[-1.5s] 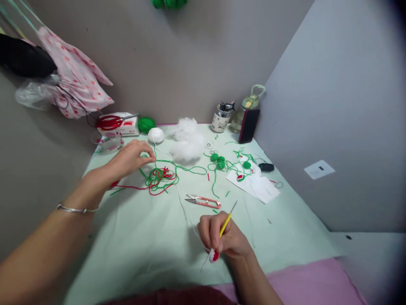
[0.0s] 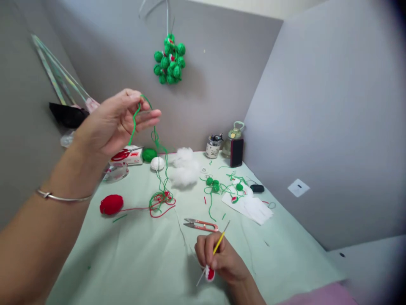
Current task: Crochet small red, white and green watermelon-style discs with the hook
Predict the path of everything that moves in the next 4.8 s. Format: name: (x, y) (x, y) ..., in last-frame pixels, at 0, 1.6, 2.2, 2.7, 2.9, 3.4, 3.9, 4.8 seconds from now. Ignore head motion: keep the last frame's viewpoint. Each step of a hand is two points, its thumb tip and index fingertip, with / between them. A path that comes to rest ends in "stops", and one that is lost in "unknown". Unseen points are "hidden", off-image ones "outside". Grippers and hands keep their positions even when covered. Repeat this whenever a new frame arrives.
yellow-handled crochet hook: (218, 243) (218, 218) (209, 215) (221, 215) (225, 228) (227, 245) (217, 239) (228, 220)
red and white crochet disc: (210, 274) (212, 236) (201, 233) (202, 225) (200, 219) (200, 227) (192, 231) (187, 222)
loose green working yarn: (157, 148) hidden (168, 191) (183, 196) (190, 200) (191, 212) (183, 214) (184, 208)
right hand: (212, 271)/(210, 265) (210, 225)/(208, 227) (197, 222)/(196, 223) (202, 215)/(203, 215) (204, 217)/(201, 215) (206, 224)/(201, 220) (198, 228)/(193, 222) (210, 218)/(202, 217)

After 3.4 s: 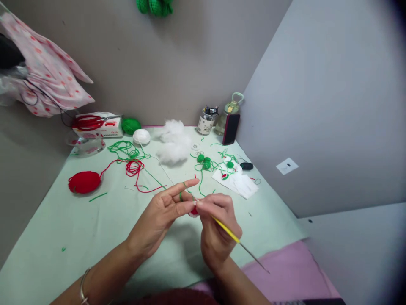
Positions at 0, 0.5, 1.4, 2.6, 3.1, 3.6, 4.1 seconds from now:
yellow-handled crochet hook: (226, 230) (214, 221) (228, 202) (233, 215) (231, 234) (228, 218) (228, 205)
red and white crochet disc: (194, 210) (183, 214) (178, 204) (182, 206) (184, 207) (187, 212) (189, 214)
loose green working yarn: (183, 193) (172, 194) (175, 189) (176, 192) (176, 194) (177, 194) (182, 190)
left hand: (196, 201)/(197, 180) (186, 204)/(185, 184) (183, 196)/(186, 184) (186, 204)/(188, 189) (189, 205)/(186, 189) (188, 204)/(187, 188) (184, 193)/(196, 192)
right hand: (200, 206)/(196, 204) (190, 210)/(185, 205) (205, 199)/(197, 199) (208, 209)/(197, 209) (207, 217)/(196, 213) (204, 208)/(194, 209) (209, 203)/(200, 208)

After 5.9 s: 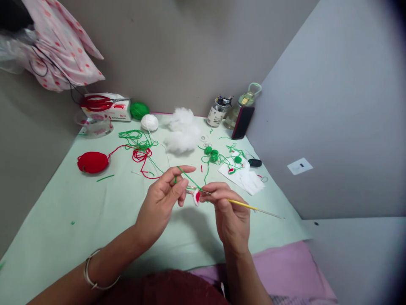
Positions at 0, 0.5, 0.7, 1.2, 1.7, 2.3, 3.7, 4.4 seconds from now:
yellow-handled crochet hook: (241, 204) (240, 202) (238, 201) (237, 208) (235, 208) (236, 207) (229, 211) (225, 214)
red and white crochet disc: (197, 197) (199, 197) (198, 198) (195, 202) (194, 202) (196, 203) (196, 205) (194, 202)
left hand: (188, 178)/(193, 171) (187, 183)/(190, 172) (186, 181)/(189, 171) (192, 189)/(196, 174) (189, 187)/(192, 175) (193, 194)/(193, 174) (177, 179)/(187, 168) (183, 187)/(194, 171)
right hand: (220, 198)/(210, 197) (221, 196)/(213, 196) (221, 196)/(213, 197) (215, 203)/(208, 203) (214, 204)/(208, 204) (217, 204)/(211, 204) (204, 201)/(194, 203) (202, 201)/(192, 199)

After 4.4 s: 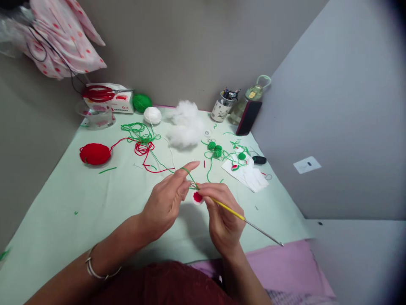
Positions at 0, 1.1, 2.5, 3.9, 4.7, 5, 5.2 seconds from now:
yellow-handled crochet hook: (231, 211) (232, 217) (233, 201) (236, 218) (243, 206) (239, 230) (227, 237)
red and white crochet disc: (198, 197) (198, 192) (193, 195) (190, 193) (196, 205) (193, 198) (191, 197)
left hand: (187, 182)/(198, 165) (194, 186)/(194, 171) (199, 191)/(194, 163) (196, 189)/(195, 172) (191, 181)/(202, 172) (189, 188)/(196, 174) (191, 190)/(195, 175)
right hand: (206, 196)/(197, 195) (207, 193)/(199, 189) (206, 193)/(198, 190) (211, 202)/(199, 197) (216, 202)/(206, 202) (208, 205)/(199, 200) (201, 206)/(192, 200)

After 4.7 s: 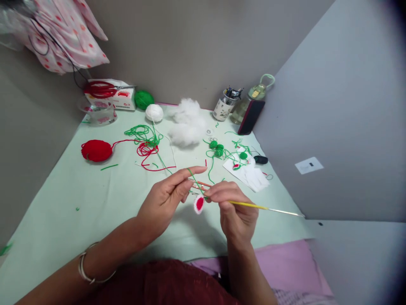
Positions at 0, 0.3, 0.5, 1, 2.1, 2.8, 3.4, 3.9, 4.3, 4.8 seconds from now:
yellow-handled crochet hook: (247, 204) (243, 229) (231, 236) (212, 244) (233, 190) (230, 186) (240, 210) (238, 201) (244, 201) (224, 236)
red and white crochet disc: (199, 203) (197, 196) (194, 195) (198, 200) (190, 196) (192, 193) (189, 193) (190, 197) (194, 201) (193, 195)
loose green working yarn: (192, 176) (187, 176) (187, 175) (192, 179) (186, 176) (185, 174) (182, 175) (188, 174) (189, 175) (184, 174)
left hand: (194, 179)/(205, 170) (192, 186)/(199, 172) (194, 188)/(198, 173) (200, 192)/(202, 171) (195, 187)/(197, 171) (196, 189)/(195, 168) (192, 187)/(194, 170) (184, 169)/(199, 168) (189, 179)/(201, 174) (196, 188)/(197, 175)
right hand: (220, 200)/(209, 200) (211, 203)/(203, 198) (204, 204)/(196, 198) (200, 205)/(191, 200) (211, 186)/(204, 186) (210, 183)/(204, 182) (213, 198)/(203, 194) (214, 196)/(204, 195) (217, 197)/(207, 198) (200, 204)/(194, 195)

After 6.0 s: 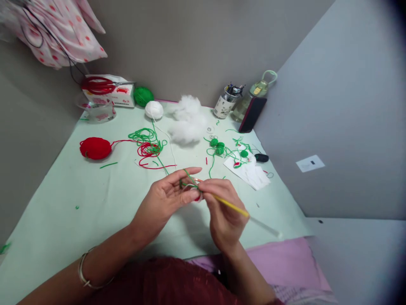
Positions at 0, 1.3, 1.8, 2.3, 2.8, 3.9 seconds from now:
yellow-handled crochet hook: (232, 206) (233, 187) (230, 192) (236, 182) (234, 229) (211, 236)
right hand: (203, 195)/(198, 188) (215, 184)/(208, 186) (208, 187)/(202, 187) (222, 183)/(212, 188) (207, 202)/(196, 198) (196, 202)/(188, 195)

